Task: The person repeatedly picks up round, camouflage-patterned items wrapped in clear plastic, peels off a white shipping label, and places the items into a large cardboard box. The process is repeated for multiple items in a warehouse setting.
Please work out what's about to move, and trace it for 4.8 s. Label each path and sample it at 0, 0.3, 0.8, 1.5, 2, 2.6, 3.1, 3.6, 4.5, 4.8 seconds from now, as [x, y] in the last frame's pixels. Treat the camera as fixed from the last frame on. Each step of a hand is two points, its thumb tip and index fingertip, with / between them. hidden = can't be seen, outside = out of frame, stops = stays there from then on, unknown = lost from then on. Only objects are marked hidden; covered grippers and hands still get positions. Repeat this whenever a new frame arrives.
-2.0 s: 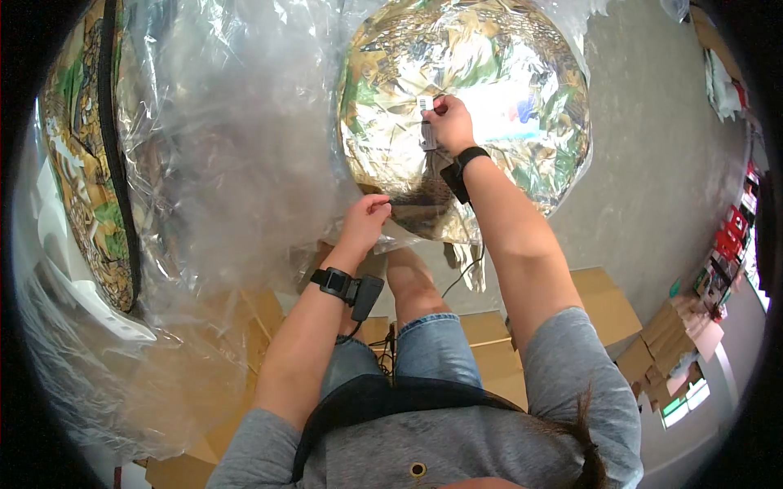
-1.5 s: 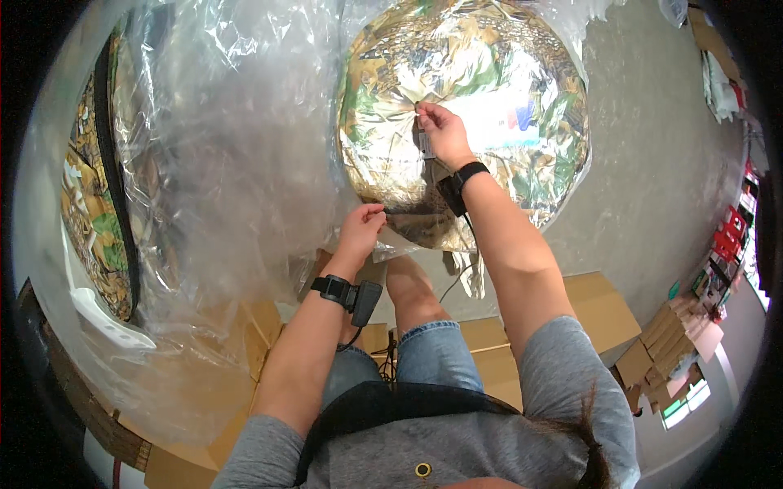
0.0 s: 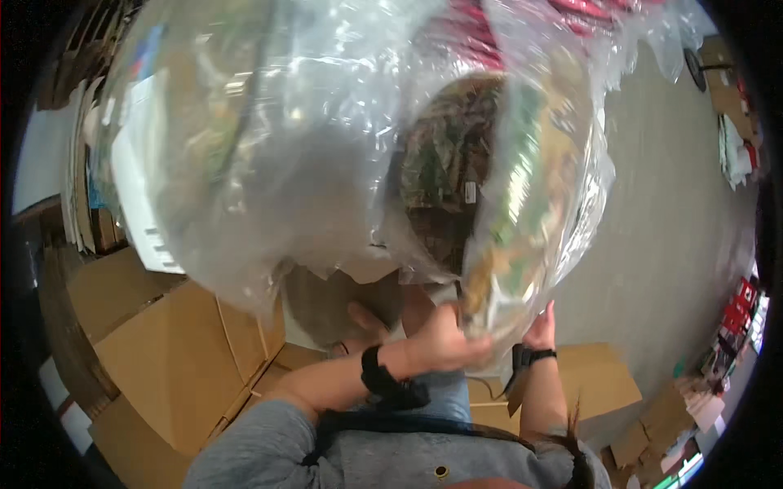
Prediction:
round camouflage item in clear plastic: [532, 189] [525, 289] [157, 446] [133, 427] [113, 403] [131, 395] [134, 377] [151, 351] [148, 363] [134, 348]
small white barcode label: hidden hidden [144, 461] hidden hidden hidden [149, 409] [156, 375] [159, 365] [159, 365]
left hand: [492, 335]/[496, 313] [401, 462]/[408, 447] outside [167, 466]/[161, 455] [129, 435]/[123, 421] [167, 418]/[167, 408] [172, 425]/[169, 416] [156, 384]/[156, 380] [172, 429]/[169, 424] [168, 422]/[166, 418]
right hand: [554, 300]/[529, 292] [523, 352]/[493, 339] outside [79, 384]/[83, 384] [87, 379]/[87, 380] [88, 404]/[92, 398] [78, 325]/[88, 332] [127, 305]/[131, 305] [122, 358]/[126, 353] [87, 376]/[86, 363]

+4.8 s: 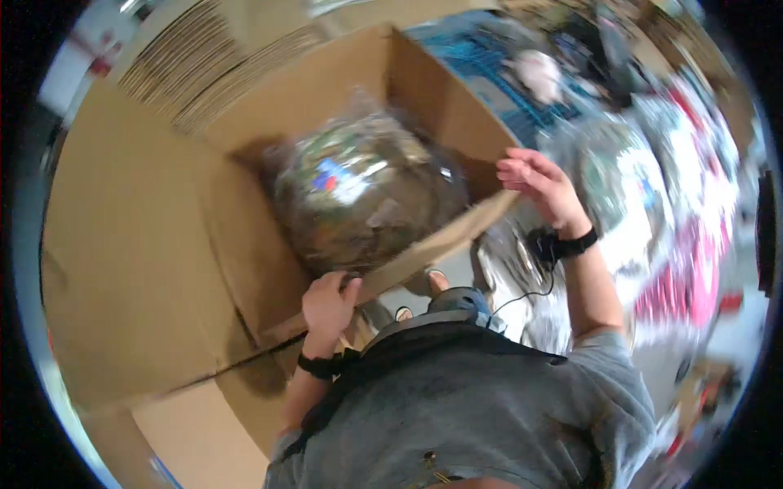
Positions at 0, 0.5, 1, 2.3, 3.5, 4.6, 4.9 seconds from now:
small white barcode label: hidden hidden hidden [618, 263] [633, 253] [641, 341] [611, 346]
left hand: [356, 282]/[344, 273] [406, 281]/[397, 259] [564, 309]/[570, 296] [627, 241]/[627, 231] [628, 247]/[630, 235] [637, 338]/[634, 338] [607, 345]/[605, 344]
right hand: [524, 173]/[511, 159] [561, 387]/[561, 383] [571, 440]/[570, 438] [629, 253]/[632, 249] [634, 250]/[632, 251] [640, 349]/[641, 347] [612, 348]/[610, 348]

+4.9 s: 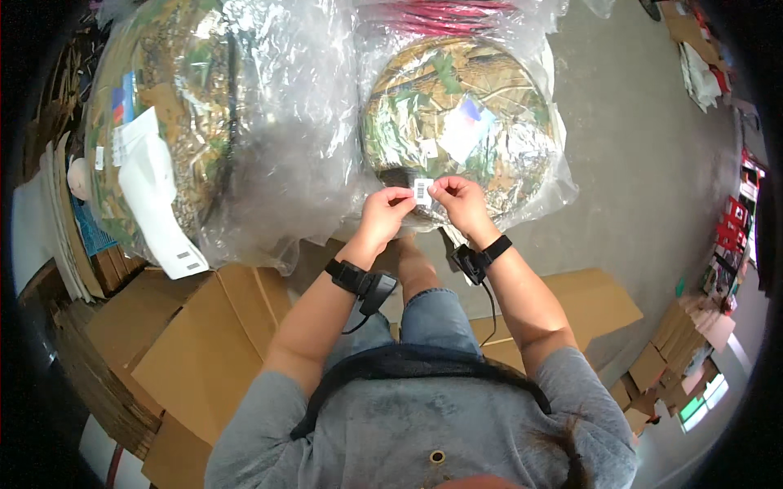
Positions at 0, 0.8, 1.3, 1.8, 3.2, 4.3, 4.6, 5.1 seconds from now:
round camouflage item in clear plastic: [459, 126] [459, 126] [459, 126] [459, 126] [528, 218] [210, 464] [176, 430] [180, 378]
small white barcode label: [422, 191] [426, 129] [425, 129] [423, 127] hidden [221, 481] [206, 446] [192, 400]
left hand: [412, 200]/[413, 195] [392, 201]/[391, 197] [393, 200]/[392, 197] [389, 192]/[383, 187] [424, 341]/[431, 313] [251, 484]/[244, 478] [213, 474]/[212, 470] [221, 390]/[221, 386]
right hand: [431, 186]/[431, 188] [429, 126]/[432, 131] [436, 130]/[444, 121] [436, 123]/[436, 115] [497, 246]/[476, 241] [156, 472]/[150, 460] [121, 392]/[125, 393] [141, 368]/[145, 355]

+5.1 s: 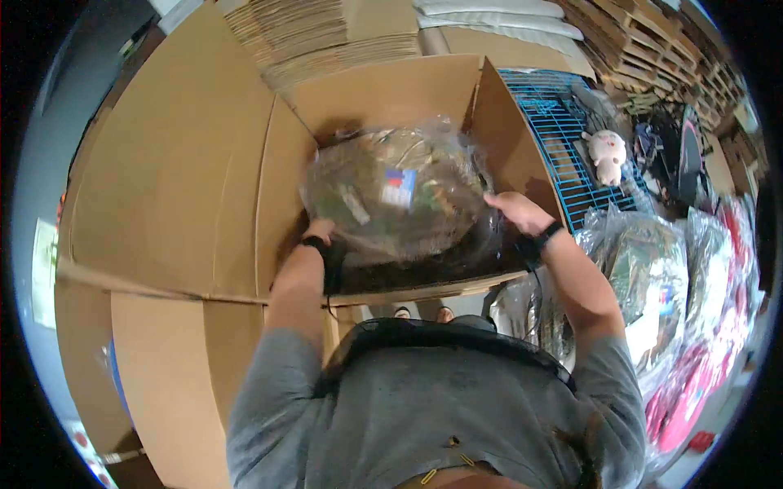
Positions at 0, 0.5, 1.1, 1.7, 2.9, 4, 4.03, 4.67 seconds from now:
round camouflage item in clear plastic: [394, 196] [411, 195] [422, 167] stops
small white barcode label: hidden hidden hidden [595, 346] [614, 350] [619, 348] [620, 347] [623, 380]
small white barcode label: hidden hidden hidden [603, 344] [624, 343] hidden hidden hidden
left hand: [337, 231]/[335, 226] [385, 214]/[390, 212] [526, 334]/[540, 323] [594, 333]/[594, 321] [628, 347]/[638, 334] [626, 345]/[634, 333] [625, 344]/[633, 332] [638, 377]/[633, 381]
right hand: [491, 195]/[489, 198] [525, 395]/[528, 392] [478, 455]/[485, 452] [487, 484]/[491, 482] [630, 358]/[633, 355] [633, 357]/[632, 357] [634, 358]/[632, 358] [633, 401]/[637, 400]

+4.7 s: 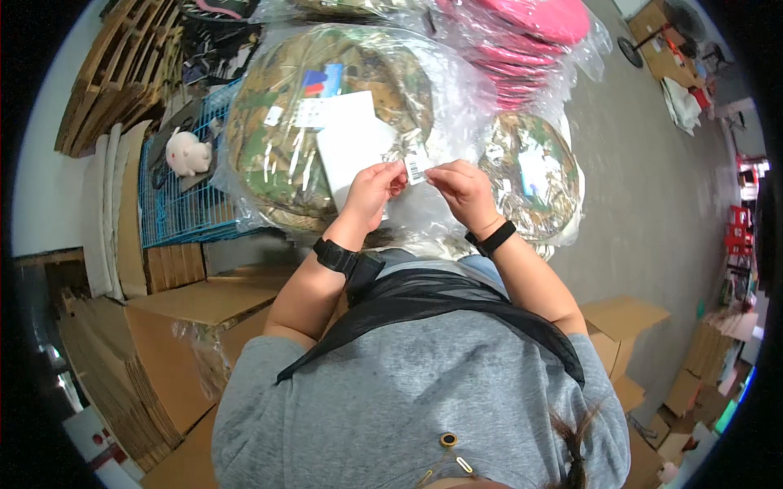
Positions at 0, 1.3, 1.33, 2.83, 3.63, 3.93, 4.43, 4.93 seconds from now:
round camouflage item in clear plastic: [529, 177] [529, 177] [529, 177] [517, 171] [560, 182] [577, 246] [309, 401] [286, 441]
small white barcode label: [415, 167] [493, 179] [493, 179] [490, 184] hidden hidden [348, 375] [274, 443]
left hand: [397, 164]/[404, 170] [477, 230]/[473, 230] [477, 231]/[473, 231] [475, 198]/[466, 192] [552, 231]/[551, 219] [513, 316]/[517, 302] [344, 486]/[327, 475] outside/[303, 481]
right hand: [432, 181]/[431, 173] [503, 173]/[505, 176] [502, 174]/[504, 176] [547, 201]/[558, 200] [566, 245]/[550, 246] [564, 275]/[549, 272] [518, 375]/[509, 340] [315, 419]/[302, 403]

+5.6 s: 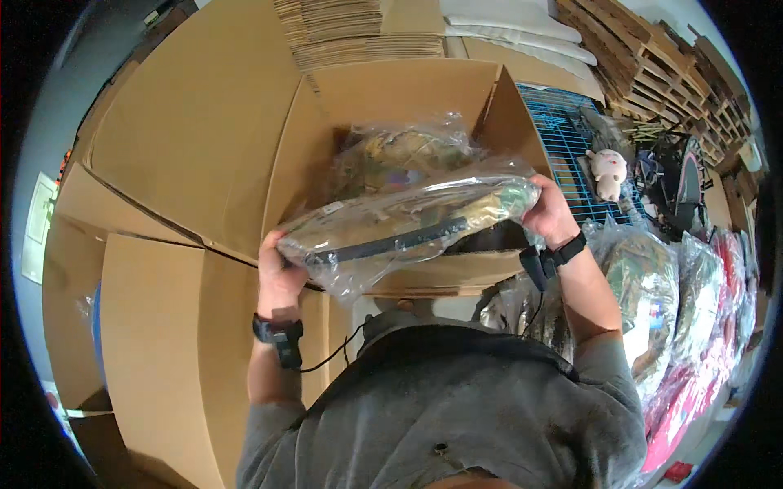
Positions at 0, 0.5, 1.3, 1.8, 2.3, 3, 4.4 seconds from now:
round camouflage item in clear plastic: [410, 222] [407, 176] [415, 193] [425, 161] stops
white label backing sheet: [618, 354] [618, 354] [618, 354] [618, 354] [618, 354] [635, 353] [636, 348]
small white barcode label: [374, 199] [378, 181] [378, 209] hidden hidden hidden hidden
small white barcode label: hidden hidden hidden hidden [590, 368] [623, 368] [612, 357]
left hand: [285, 229]/[305, 217] [357, 213]/[362, 202] [362, 243]/[370, 243] [501, 264]/[517, 252] [572, 360]/[577, 344] [624, 345]/[627, 342] [637, 340]/[636, 338]
right hand: [527, 179]/[513, 177] [515, 175]/[511, 180] [479, 421]/[479, 417] [446, 470]/[449, 466] outside [607, 394]/[613, 389] [607, 364]/[607, 363]

